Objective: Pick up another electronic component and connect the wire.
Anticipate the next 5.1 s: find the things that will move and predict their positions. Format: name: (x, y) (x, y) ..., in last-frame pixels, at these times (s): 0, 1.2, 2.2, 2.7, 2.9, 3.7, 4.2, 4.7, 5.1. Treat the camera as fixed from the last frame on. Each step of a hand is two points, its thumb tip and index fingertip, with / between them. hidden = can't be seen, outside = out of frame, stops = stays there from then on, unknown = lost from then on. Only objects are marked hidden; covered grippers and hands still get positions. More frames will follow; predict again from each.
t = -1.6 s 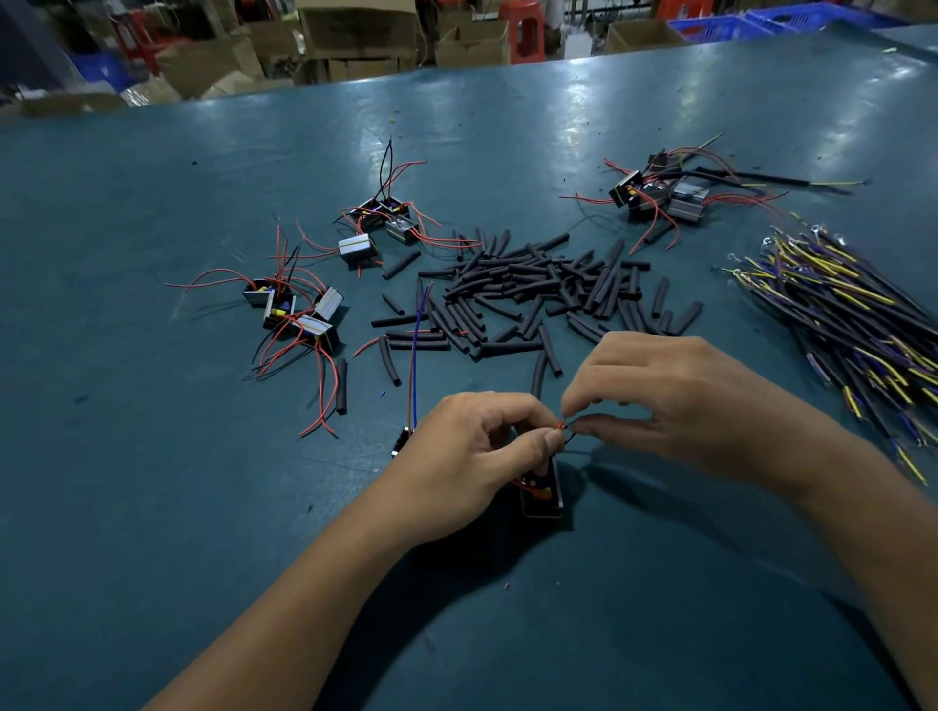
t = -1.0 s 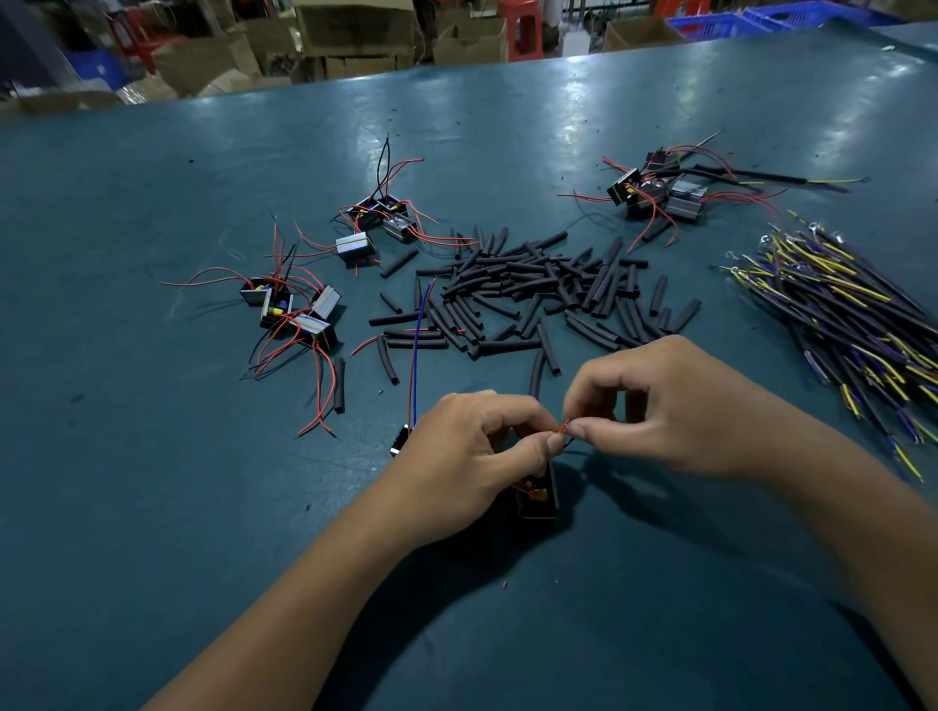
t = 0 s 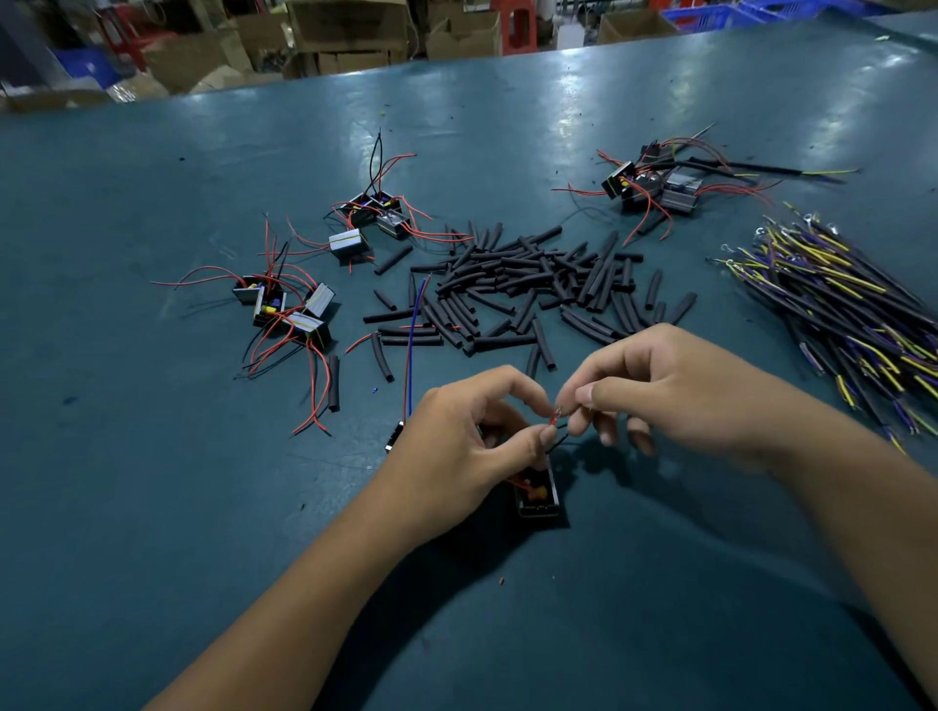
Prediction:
left hand: (559, 427)/(546, 414) (551, 420)/(550, 427) (548, 424)/(548, 434) (543, 419)/(544, 425) (548, 419)/(544, 422) (541, 413)/(542, 422) (530, 412)/(530, 416) (530, 413)/(534, 409) (540, 408)/(540, 415)
right hand: (583, 393)/(562, 415) (564, 414)/(555, 414) (558, 420)/(560, 416) (567, 365)/(589, 386) (550, 387)/(578, 417) (556, 402)/(554, 405) (548, 369)/(575, 412) (541, 393)/(567, 421) (551, 396)/(564, 404)

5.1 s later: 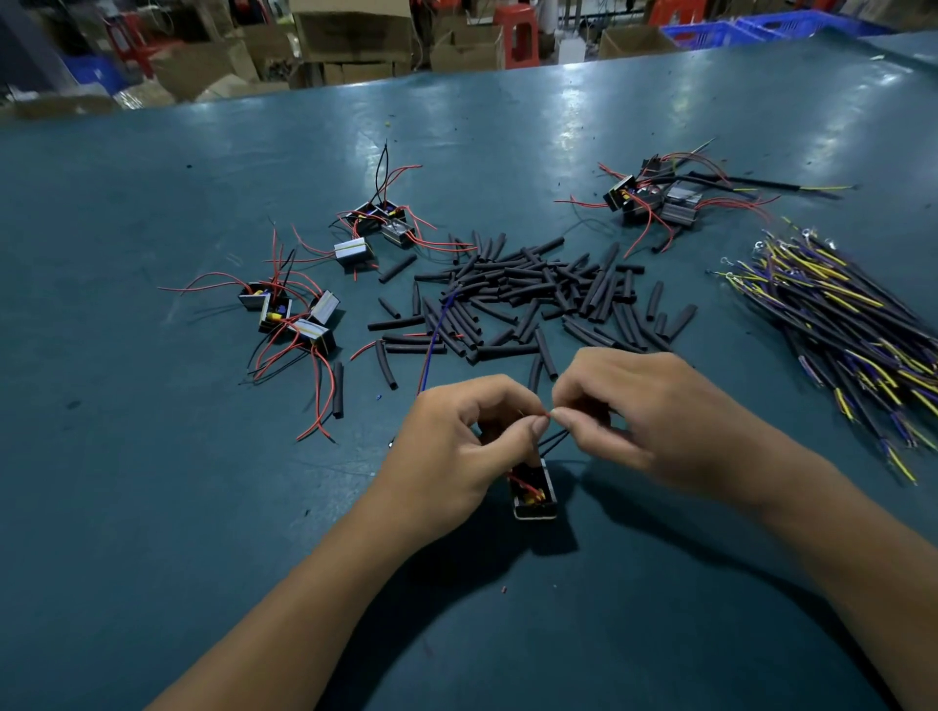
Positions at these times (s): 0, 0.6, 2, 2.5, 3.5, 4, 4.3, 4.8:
black electronic module assembly with wires: (531, 488) (524, 488) (527, 485) (522, 485) (459, 540) (526, 461) (524, 477) (522, 477)
black heat-shrink tube: (658, 324) (658, 324) (658, 324) (658, 324) (658, 324) (659, 315) (659, 311) (660, 304)
left hand: (542, 418)/(543, 424) (525, 413)/(521, 429) (528, 407)/(515, 424) (526, 409)/(513, 424) (517, 473)/(511, 473) (527, 406)/(524, 412) (537, 431)/(530, 436) (538, 410)/(520, 389)
right hand: (554, 407)/(566, 414) (551, 401)/(567, 439) (550, 401)/(566, 437) (545, 416)/(557, 430) (540, 436)/(553, 448) (679, 310)/(681, 312) (669, 318)/(667, 310) (657, 312)/(675, 309)

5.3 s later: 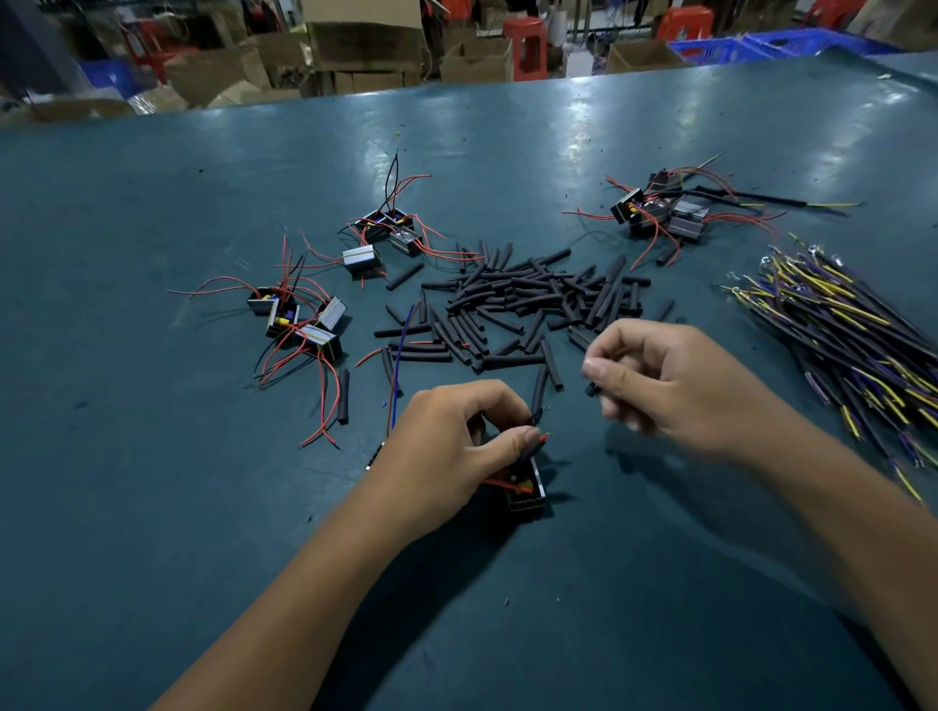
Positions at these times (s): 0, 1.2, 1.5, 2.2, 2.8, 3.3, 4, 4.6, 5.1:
black heat-shrink tube: (594, 387) (599, 408) (594, 416) (582, 402) (582, 407) (582, 399) (589, 412) (600, 413) (598, 420)
left hand: (540, 433)/(529, 432) (546, 436)/(543, 432) (546, 440)/(543, 436) (540, 422)/(542, 426) (531, 420)/(537, 423) (548, 432)/(541, 425) (543, 431)/(543, 437) (547, 435)/(545, 440) (543, 435)/(546, 447)
right hand: (586, 363)/(594, 379) (564, 424)/(569, 425) (569, 423)/(569, 420) (542, 420)/(558, 425) (544, 424)/(560, 430) (545, 414)/(556, 415) (570, 419)/(567, 418) (576, 413)/(571, 413) (563, 420)/(568, 411)

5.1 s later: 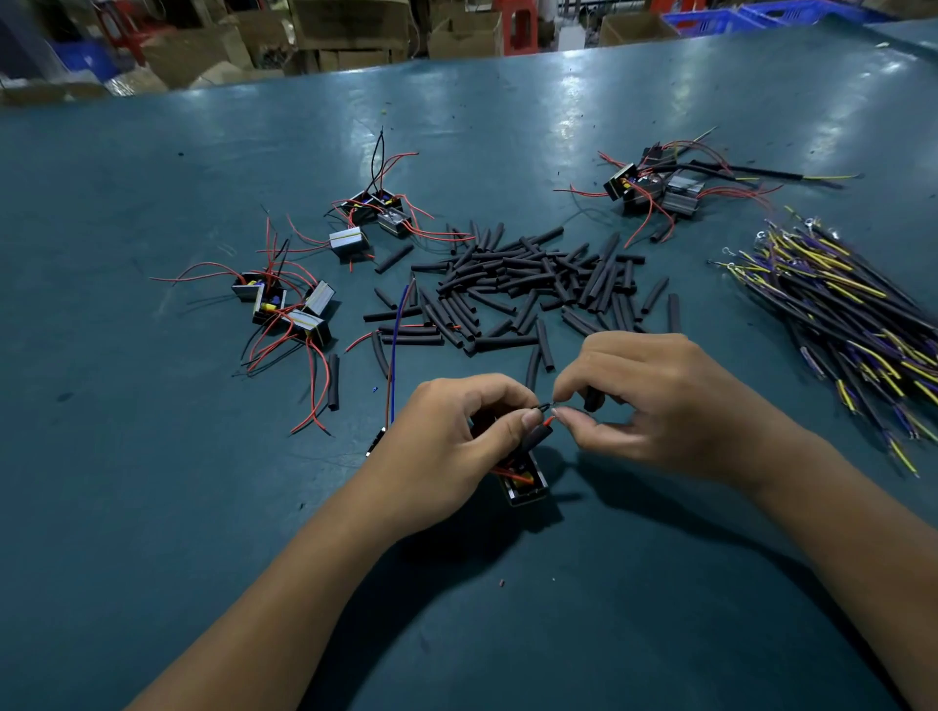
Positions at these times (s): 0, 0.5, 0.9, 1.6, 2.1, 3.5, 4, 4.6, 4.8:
black electronic module assembly with wires: (522, 476) (520, 479) (521, 480) (517, 476) (521, 475) (514, 464) (515, 468) (513, 458) (512, 458)
black heat-shrink tube: (592, 399) (586, 407) (590, 406) hidden hidden (590, 417) stops
left hand: (537, 416)/(540, 428) (535, 416)/(539, 430) (536, 417)/(540, 430) (531, 415)/(537, 420) (532, 415)/(537, 419) (527, 402)/(527, 407) (528, 410)/(532, 416) (525, 399)/(523, 409) (522, 399)/(522, 407)
right hand: (557, 401)/(562, 392) (560, 396)/(568, 399) (565, 406)/(564, 405) (568, 416)/(571, 425) (568, 415)/(573, 421) (560, 406)/(566, 428) (572, 373)/(574, 406) (553, 413)/(580, 421) (554, 410)/(566, 421)

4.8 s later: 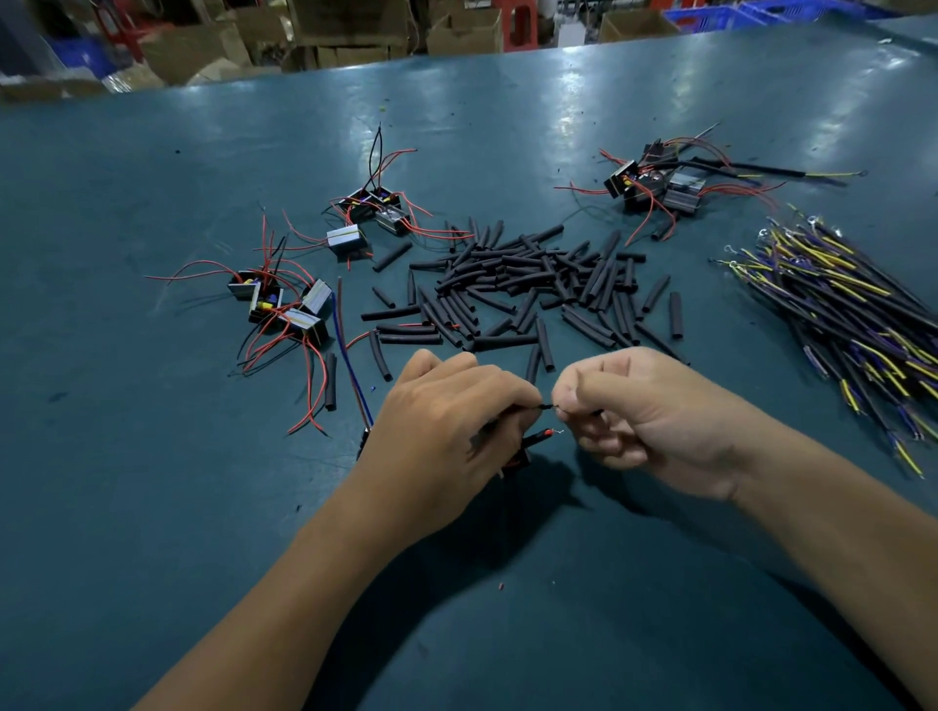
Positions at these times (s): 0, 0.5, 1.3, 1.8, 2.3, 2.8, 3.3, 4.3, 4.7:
black electronic module assembly with wires: (514, 459) (521, 491) (516, 466) (513, 458) (513, 460) (513, 475) (510, 462) (513, 462) (509, 470)
black heat-shrink tube: (596, 416) (597, 417) (599, 419) (597, 408) (595, 396) (593, 384) (593, 413) (597, 411) (592, 399)
left hand: (524, 398)/(524, 407) (543, 417)/(539, 428) (531, 405)/(530, 414) (521, 399)/(521, 409) (530, 404)/(532, 405) (535, 410)/(534, 421) (527, 402)/(523, 410) (528, 400)/(523, 409) (528, 408)/(526, 416)
right hand: (557, 410)/(570, 422) (574, 399)/(580, 411) (560, 423)/(572, 437) (541, 412)/(566, 420) (537, 406)/(555, 409) (545, 406)/(568, 405) (551, 398)/(556, 431) (552, 408)/(566, 428) (558, 411)/(569, 434)

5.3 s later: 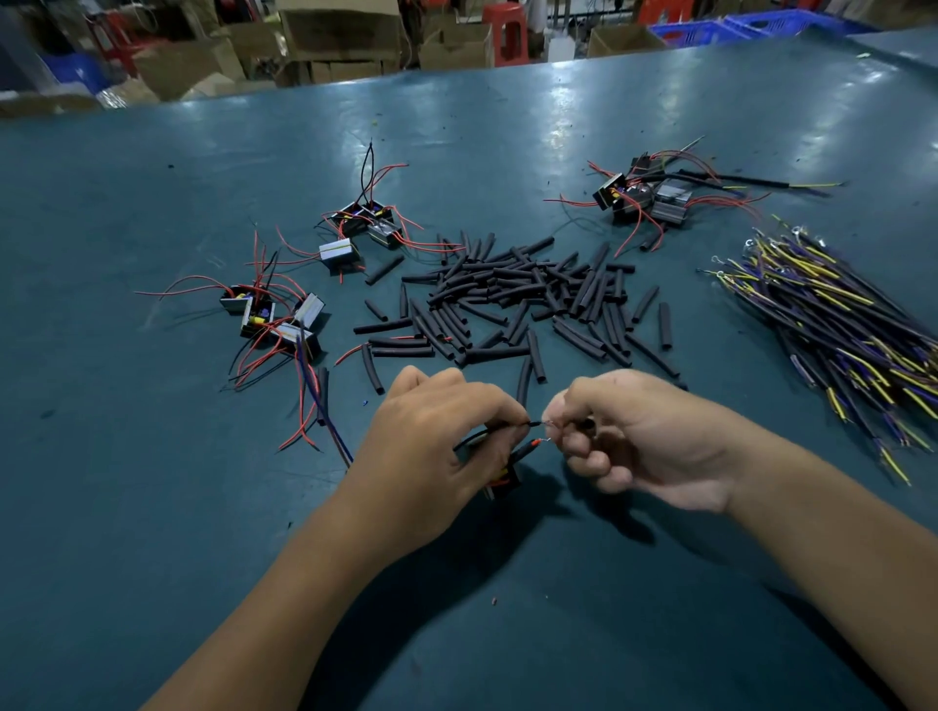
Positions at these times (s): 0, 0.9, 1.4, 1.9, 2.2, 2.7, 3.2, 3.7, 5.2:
left hand: (518, 420)/(517, 428) (509, 417)/(509, 426) (509, 420)/(509, 429) (522, 422)/(515, 435) (508, 416)/(505, 425) (508, 407)/(502, 419) (517, 427)/(516, 434) (511, 418)/(508, 427) (505, 410)/(499, 418)
right hand: (548, 420)/(556, 440) (539, 424)/(550, 440) (537, 432)/(555, 443) (552, 395)/(556, 411) (548, 405)/(546, 441) (546, 423)/(554, 437) (552, 417)/(558, 435) (522, 404)/(543, 439) (519, 406)/(541, 425)

